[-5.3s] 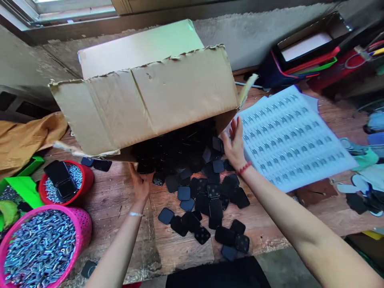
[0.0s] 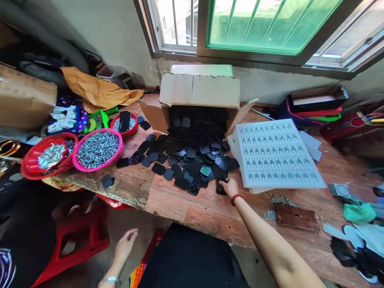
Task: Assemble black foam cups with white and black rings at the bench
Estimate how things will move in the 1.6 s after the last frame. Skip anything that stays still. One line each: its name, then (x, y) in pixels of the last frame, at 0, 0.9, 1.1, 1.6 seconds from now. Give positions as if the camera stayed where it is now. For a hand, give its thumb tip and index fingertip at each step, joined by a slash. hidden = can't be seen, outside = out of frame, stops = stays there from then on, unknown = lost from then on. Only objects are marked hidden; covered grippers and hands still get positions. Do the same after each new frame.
right hand: (220, 177)/(223, 180) (219, 168)/(227, 164) (215, 171)/(224, 169) (208, 182)/(211, 184)

